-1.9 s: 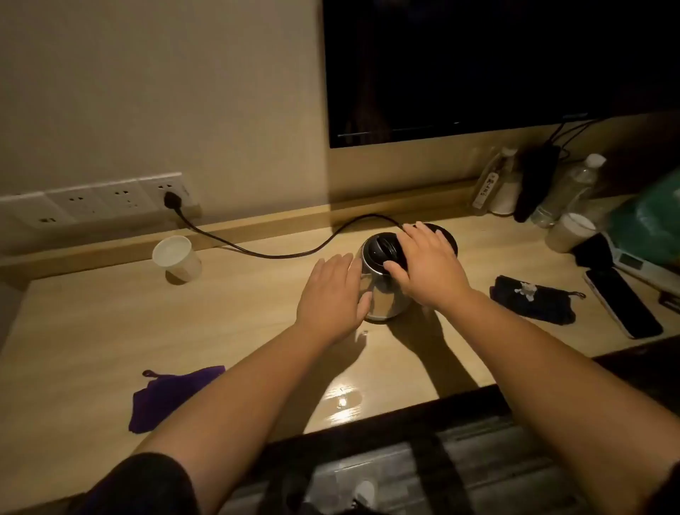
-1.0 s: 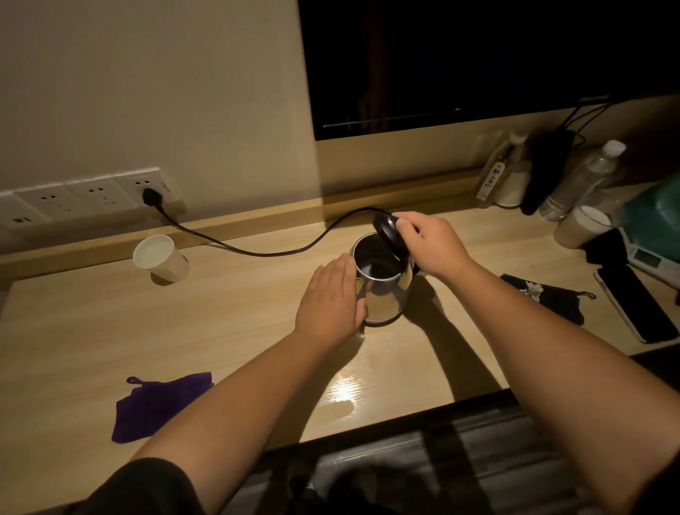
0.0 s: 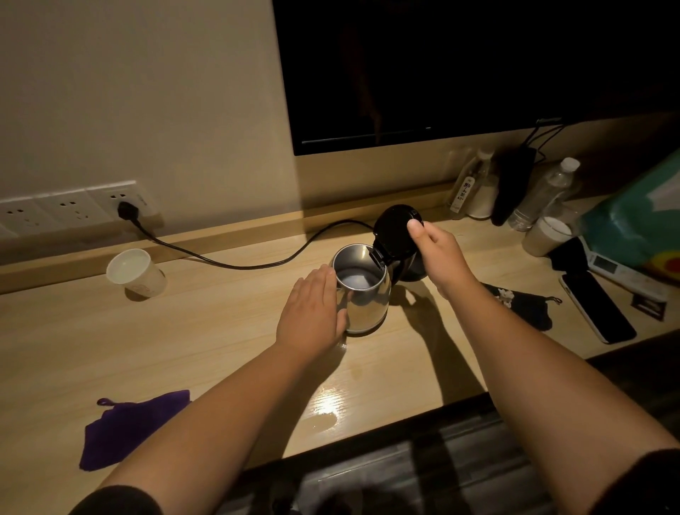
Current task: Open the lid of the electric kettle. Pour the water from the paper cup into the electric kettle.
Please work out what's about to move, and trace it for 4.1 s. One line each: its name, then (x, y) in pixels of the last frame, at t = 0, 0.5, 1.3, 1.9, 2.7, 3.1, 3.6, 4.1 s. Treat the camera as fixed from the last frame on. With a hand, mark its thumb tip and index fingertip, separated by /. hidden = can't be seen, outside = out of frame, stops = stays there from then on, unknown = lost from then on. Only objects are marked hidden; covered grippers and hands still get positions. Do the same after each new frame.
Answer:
left hand: (346, 305)/(332, 264) (343, 307)/(331, 264) (269, 317)/(245, 277) (153, 318)/(126, 282) (114, 296)/(85, 268) (153, 290)/(110, 266) (156, 278)/(123, 265) (153, 279)/(121, 265)
right hand: (410, 220)/(397, 235) (412, 220)/(399, 234) (295, 292)/(300, 257) (195, 307)/(205, 272) (150, 291)/(166, 265) (177, 299)/(189, 279) (227, 331)/(239, 308) (344, 350)/(381, 342)

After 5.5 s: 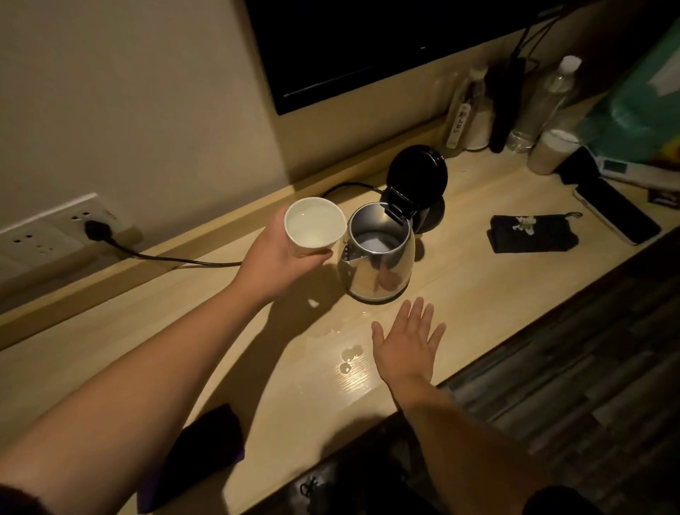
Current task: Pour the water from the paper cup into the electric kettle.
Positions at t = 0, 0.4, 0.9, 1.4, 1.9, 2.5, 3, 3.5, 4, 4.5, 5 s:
white paper cup: (313, 226) (332, 221) (335, 218) (338, 214) (342, 209) (344, 212) (343, 212) (345, 207) stops
left hand: (330, 252)/(299, 202) (342, 249)/(326, 196) (339, 246)/(331, 194) (341, 242)/(335, 188) (343, 238)/(340, 183) (345, 242)/(345, 186) (343, 243)/(345, 187) (345, 242)/(348, 184) (344, 241)/(349, 182) (346, 242)/(352, 182) (344, 241)/(355, 181)

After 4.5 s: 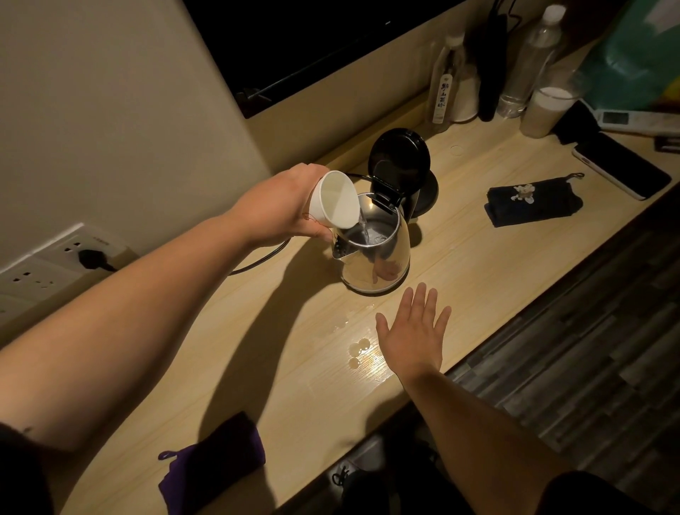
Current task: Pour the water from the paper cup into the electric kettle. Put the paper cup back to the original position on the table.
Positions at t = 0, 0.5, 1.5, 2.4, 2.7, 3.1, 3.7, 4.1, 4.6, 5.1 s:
white paper cup: (333, 201) (334, 201) (337, 200) (342, 199) (346, 200) (349, 202) (312, 199) (194, 320) (134, 351) (153, 302)
left hand: (335, 239)/(333, 177) (332, 239)/(335, 175) (334, 236)/(342, 170) (345, 237)/(352, 170) (349, 235)/(357, 170) (351, 238)/(360, 172) (327, 232)/(304, 174) (216, 336)/(172, 299) (153, 372)/(110, 336) (159, 320)/(133, 295)
right hand: (383, 311)/(413, 287) (382, 312)/(413, 287) (382, 312)/(413, 288) (382, 312)/(413, 287) (382, 312)/(413, 286) (383, 312)/(414, 287) (385, 315)/(412, 292) (264, 297)/(258, 300) (151, 326)/(136, 334) (163, 289)/(156, 293)

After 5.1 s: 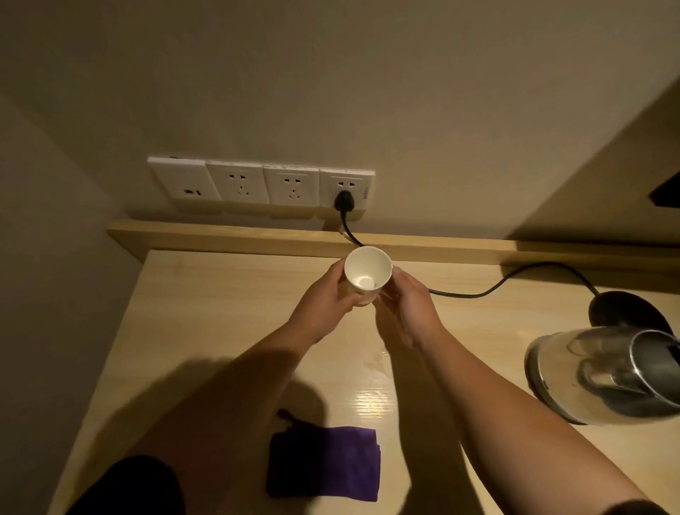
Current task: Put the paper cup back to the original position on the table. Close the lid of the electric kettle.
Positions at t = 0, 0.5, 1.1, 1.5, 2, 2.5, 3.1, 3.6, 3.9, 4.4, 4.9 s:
steel electric kettle with black lid: (606, 375) (606, 375) (606, 375) (606, 375) (606, 375) (606, 375) (606, 375) (608, 371) (600, 368) (583, 361) (578, 359)
left hand: (363, 294)/(352, 255) (361, 285)/(350, 249) (353, 314)/(333, 275) (352, 371)/(335, 318) (401, 412)/(385, 352) (548, 496)/(514, 428) (675, 453)/(644, 390) (647, 421)/(633, 362) (637, 421)/(629, 362) (630, 420)/(624, 361) (630, 420)/(624, 361)
right hand: (387, 271)/(372, 266) (385, 265)/(372, 276) (401, 295)/(407, 285) (396, 370)/(407, 324) (453, 415)/(462, 362) (598, 506)/(589, 436) outside outside outside (674, 393)/(652, 362) (673, 391)/(648, 360)

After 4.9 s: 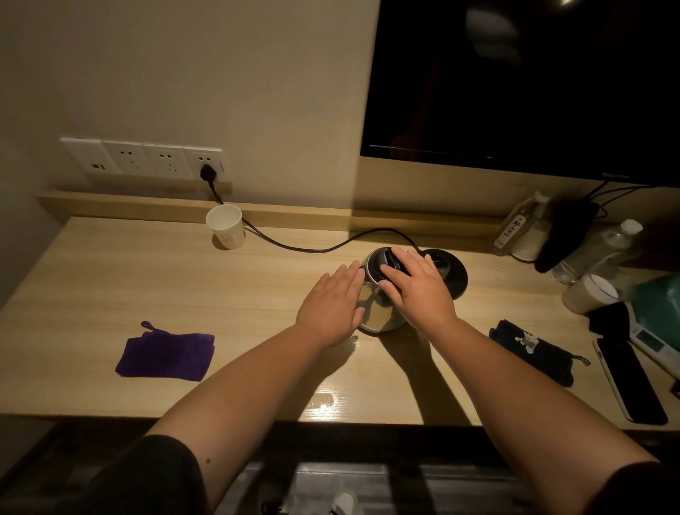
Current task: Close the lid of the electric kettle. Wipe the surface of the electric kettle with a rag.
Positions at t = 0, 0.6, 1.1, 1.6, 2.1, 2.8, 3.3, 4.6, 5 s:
steel electric kettle with black lid: (382, 291) (403, 285) (403, 285) (403, 285) (403, 285) (389, 291) (383, 290) (354, 298) (358, 299)
purple rag: (166, 355) (166, 355) (166, 355) (170, 356) (199, 331) (316, 279) (323, 260) (335, 249) (342, 253)
left hand: (363, 304)/(361, 265) (239, 347)/(229, 311) (180, 367)/(177, 332) (187, 373)/(188, 342) (194, 334)/(194, 330) (318, 277)/(316, 263) (324, 255)/(320, 249) (330, 240)/(332, 240) (341, 255)/(341, 249)
right hand: (384, 280)/(383, 266) (332, 299)/(334, 267) (241, 366)/(251, 337) (229, 374)/(247, 346) (230, 375)/(247, 346) (430, 246)/(454, 253) (367, 232)/(392, 216) (355, 231)/(357, 233) (354, 233)/(355, 234)

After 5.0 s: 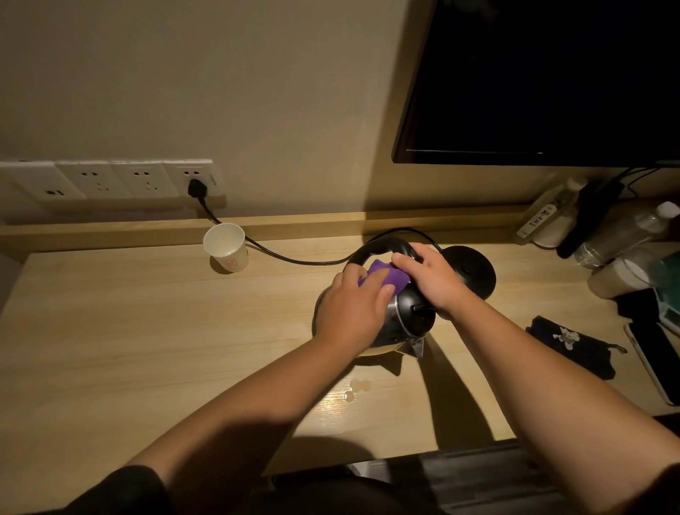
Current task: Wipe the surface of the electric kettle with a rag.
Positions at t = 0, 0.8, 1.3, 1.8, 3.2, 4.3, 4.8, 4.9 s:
steel electric kettle with black lid: (387, 313) (377, 304) (374, 310) (375, 306) (372, 306) (374, 304) (366, 294) (363, 292)
purple rag: (382, 279) (389, 287) (312, 305) (393, 300) (293, 299) (320, 310) (320, 345) (308, 335)
left hand: (383, 283)/(378, 273) (390, 302)/(384, 275) (310, 305)/(305, 299) (393, 320)/(389, 291) (294, 304)/(287, 286) (321, 321)/(317, 305) (318, 344)/(318, 331) (307, 334)/(307, 320)
right hand: (391, 253)/(389, 251) (396, 250)/(397, 256) (402, 256)/(404, 261) (409, 261)/(409, 270) (404, 260)/(407, 268) (406, 256)/(409, 264) stops

